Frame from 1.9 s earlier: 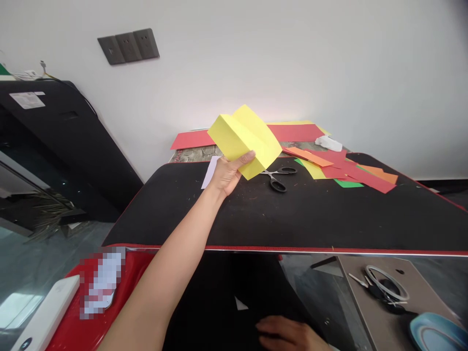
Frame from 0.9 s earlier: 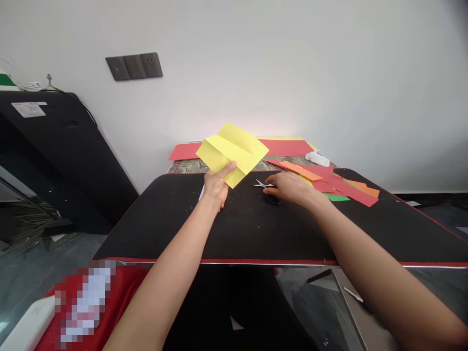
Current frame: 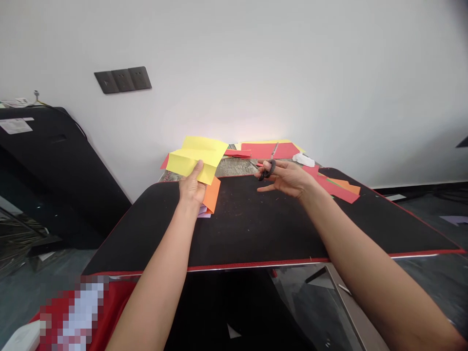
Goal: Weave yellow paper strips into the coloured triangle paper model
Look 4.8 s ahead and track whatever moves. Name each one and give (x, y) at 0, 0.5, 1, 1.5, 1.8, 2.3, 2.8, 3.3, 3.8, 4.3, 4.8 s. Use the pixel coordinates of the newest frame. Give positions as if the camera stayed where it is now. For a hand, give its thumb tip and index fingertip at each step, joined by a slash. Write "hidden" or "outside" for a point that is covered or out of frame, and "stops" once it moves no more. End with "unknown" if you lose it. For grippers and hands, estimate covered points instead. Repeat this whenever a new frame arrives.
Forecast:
creased yellow paper sheet: (198, 157) (214, 158) (220, 157) (215, 153) (220, 159) (220, 163) stops
black-handled scissors: (269, 166) (252, 191) (250, 190) (247, 192) stops
left hand: (192, 157)/(194, 154) (220, 163)/(211, 155) (220, 162)/(217, 157) (225, 165)/(224, 165) (230, 166)/(220, 163) stops
right hand: (261, 163)/(254, 165) (248, 200)/(240, 198) (243, 198)/(238, 196) (238, 197)/(234, 197) (239, 198)/(233, 198) (240, 198)/(236, 198) (240, 200)/(238, 202) stops

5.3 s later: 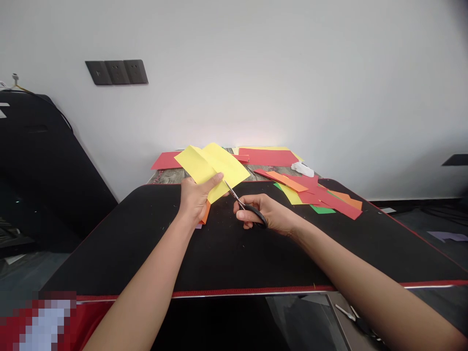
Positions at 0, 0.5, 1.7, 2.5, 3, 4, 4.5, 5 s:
left hand: (230, 175)/(220, 172) (230, 176)/(220, 172) (228, 173)/(219, 170) (225, 171)/(214, 166) (227, 173)/(216, 167) (218, 169)/(210, 165) (225, 172)/(216, 167) (227, 173)/(217, 167)

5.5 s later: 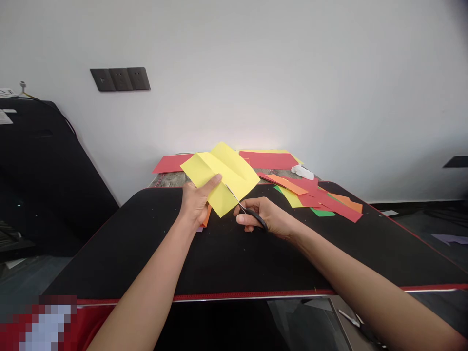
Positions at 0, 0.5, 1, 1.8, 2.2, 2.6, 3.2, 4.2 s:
creased yellow paper sheet: (220, 176) (222, 177) (225, 177) (221, 179) (226, 181) (225, 181) (226, 182) (229, 180)
right hand: (233, 219)/(238, 221) (232, 220)/(238, 221) (232, 224)/(238, 221) (233, 228)/(237, 222) (234, 232)/(241, 225) (235, 231)/(242, 225) (236, 234)/(235, 221) (235, 230)/(241, 219)

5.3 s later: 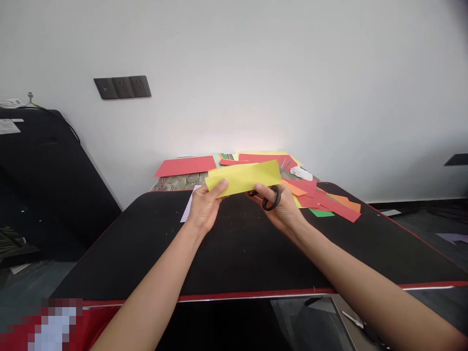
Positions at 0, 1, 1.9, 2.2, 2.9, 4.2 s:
creased yellow paper sheet: (243, 178) (231, 173) (195, 167) (196, 167) stops
black-handled scissors: (272, 193) (276, 181) (227, 207) stops
left hand: (221, 177)/(223, 175) (238, 189)/(231, 174) (216, 173)/(209, 169) (223, 175)/(211, 172) stops
right hand: (253, 185)/(256, 181) (262, 172)/(259, 176) (213, 214)/(216, 213) (218, 211)/(220, 213) (218, 212)/(221, 213) (216, 217)/(222, 213)

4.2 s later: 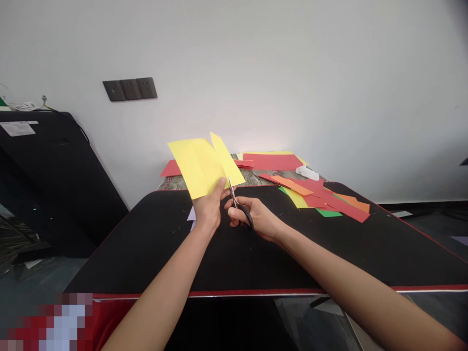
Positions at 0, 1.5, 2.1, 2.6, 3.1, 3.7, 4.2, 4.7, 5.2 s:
creased yellow paper sheet: (206, 167) (207, 167) (208, 166) (208, 166) (212, 166) (212, 165) (213, 164) (213, 161) (210, 143)
left hand: (231, 176)/(219, 173) (226, 176)/(219, 170) (224, 172)/(215, 168) (223, 171)/(213, 166) (228, 173)/(217, 168) (228, 172)/(217, 166) (230, 171)/(217, 165) (231, 171)/(220, 164) (230, 164)/(217, 150)
right hand: (224, 215)/(229, 212) (225, 215)/(230, 213) (224, 214)/(230, 214) (223, 214)/(230, 214) (226, 209)/(229, 208) (225, 212)/(231, 209) (226, 212)/(231, 209) (225, 213)/(231, 206) (226, 213)/(233, 195)

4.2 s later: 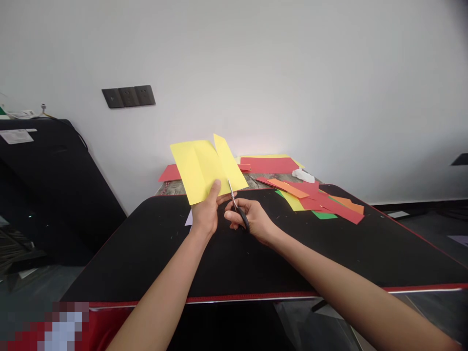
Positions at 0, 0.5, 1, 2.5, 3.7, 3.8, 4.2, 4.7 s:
creased yellow paper sheet: (209, 170) (209, 167) (205, 151) (209, 165) stops
left hand: (226, 177)/(214, 170) (227, 176)/(216, 170) (225, 171)/(213, 157) (215, 177)/(215, 170) (213, 177)/(214, 173) (214, 177)/(214, 173) (217, 180)/(214, 173) (221, 179)/(214, 173)
right hand: (222, 217)/(228, 214) (221, 218)/(228, 211) (222, 218)/(230, 200) (212, 219)/(220, 206) (213, 216)/(217, 209) stops

